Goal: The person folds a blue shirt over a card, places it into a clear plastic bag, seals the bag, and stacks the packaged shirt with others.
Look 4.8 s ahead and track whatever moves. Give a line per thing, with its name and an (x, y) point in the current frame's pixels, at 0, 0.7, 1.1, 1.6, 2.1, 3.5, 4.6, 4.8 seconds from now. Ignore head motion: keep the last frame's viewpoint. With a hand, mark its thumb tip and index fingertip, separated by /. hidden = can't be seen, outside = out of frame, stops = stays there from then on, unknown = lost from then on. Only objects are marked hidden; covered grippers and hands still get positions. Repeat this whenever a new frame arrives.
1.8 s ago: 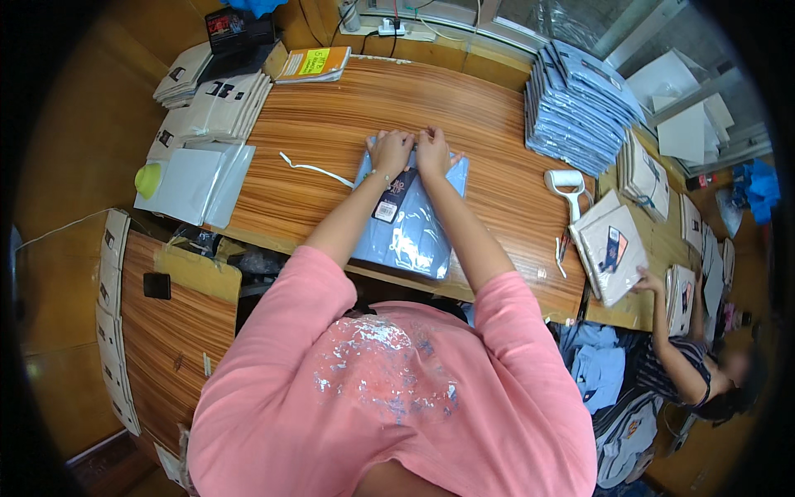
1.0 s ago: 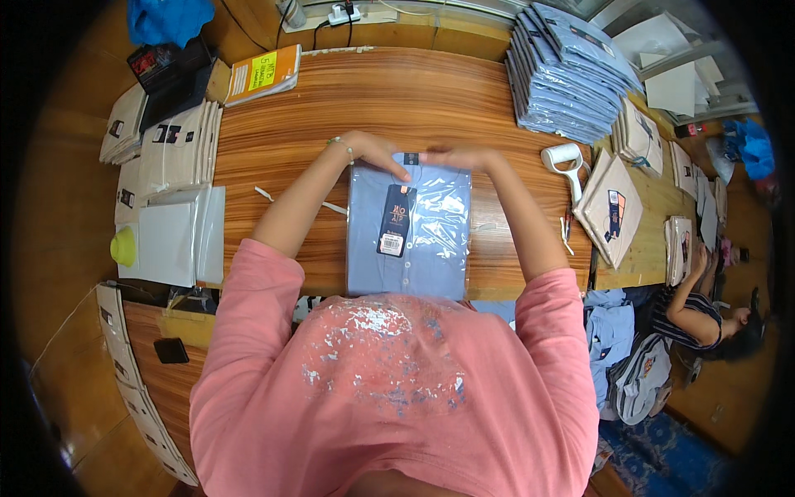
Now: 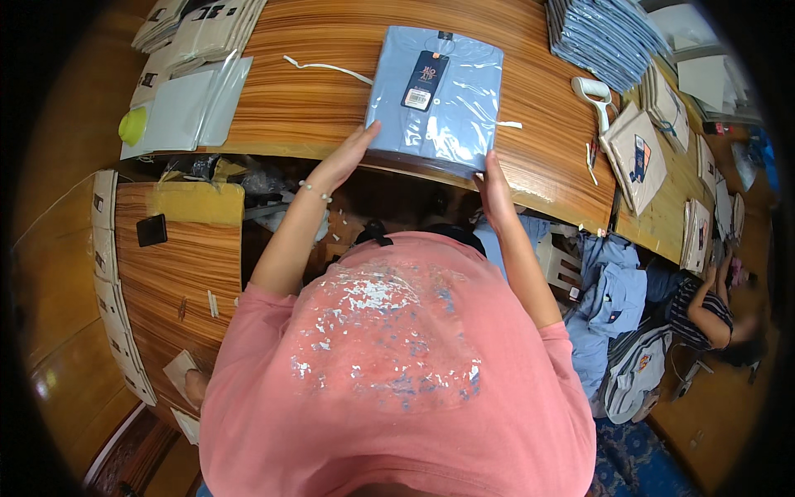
white tying strip: (338, 70) (338, 70) (359, 84) (357, 76) (496, 58) (430, 75) (437, 69) (435, 68)
left hand: (368, 116)/(377, 123) (343, 146)/(345, 115) (344, 89)/(348, 79) (315, 86)/(305, 96) (396, 61)/(395, 74) (451, 107)/(452, 90) (457, 99)/(452, 99) (456, 100)/(451, 100)
right hand: (501, 149)/(490, 144) (492, 178)/(504, 147) (496, 133)/(500, 127) (528, 125)/(529, 126) (497, 88)/(504, 100) (455, 91)/(455, 88) (462, 107)/(462, 98) (465, 108)/(467, 102)

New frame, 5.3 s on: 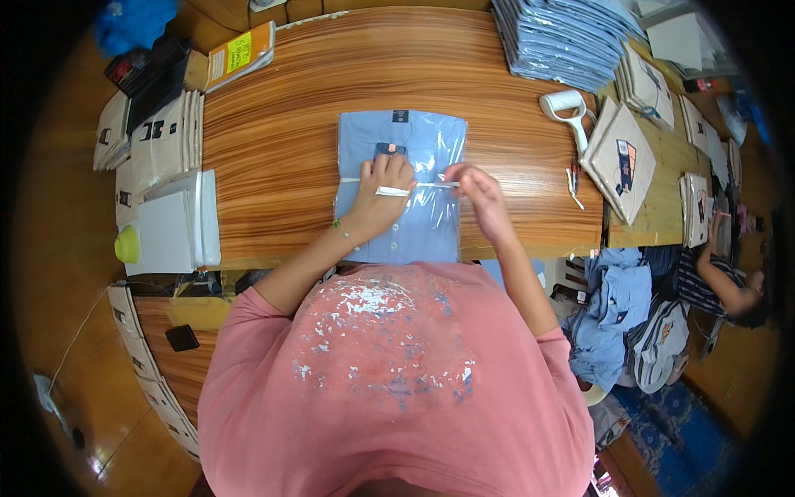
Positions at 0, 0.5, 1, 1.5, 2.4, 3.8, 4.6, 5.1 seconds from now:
white tying strip: (400, 190) (390, 178) (374, 176) (382, 176) (384, 174) (378, 173) (380, 172) (435, 180)
left hand: (409, 185)/(407, 174) (448, 164)/(447, 183) (450, 168)/(442, 165) (460, 191)/(463, 189) (460, 182)/(444, 189) (453, 187)/(449, 184) (449, 180)/(454, 180) (440, 196)/(444, 163)
right hand: (459, 178)/(460, 192) (458, 178)/(462, 189) (453, 187)/(460, 193) (451, 189)/(449, 185) (463, 181)/(469, 177) (458, 190)/(450, 180) (456, 180)/(460, 183) (466, 176)/(469, 168)

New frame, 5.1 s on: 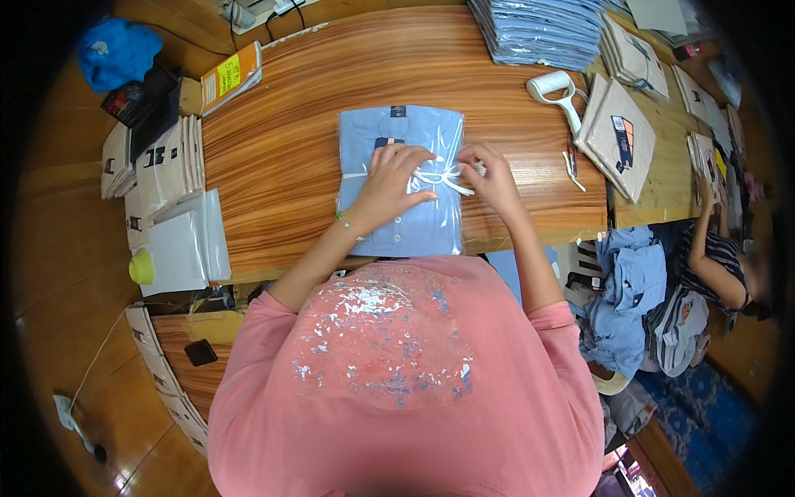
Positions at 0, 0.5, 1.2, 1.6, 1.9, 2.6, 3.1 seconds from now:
stack of bagged blue shirts: (400, 180) (400, 180) (405, 166) (419, 155) (413, 117) (426, 34) (432, 28)
white tying strip: (430, 178) (433, 178) (411, 181) (430, 199) (421, 155) (428, 27) (429, 17)
left hand: (432, 193)/(432, 160) (432, 204)/(431, 162) (352, 159)/(330, 138) (371, 202)/(366, 176) (366, 140)/(357, 129) (252, 91)/(240, 77) (243, 97)/(252, 72)
right hand: (459, 170)/(460, 162) (463, 184)/(463, 178) (451, 168)/(461, 146) (459, 190)/(471, 157) (461, 140)/(468, 123) (426, 97)/(413, 73) (421, 135)/(416, 113)

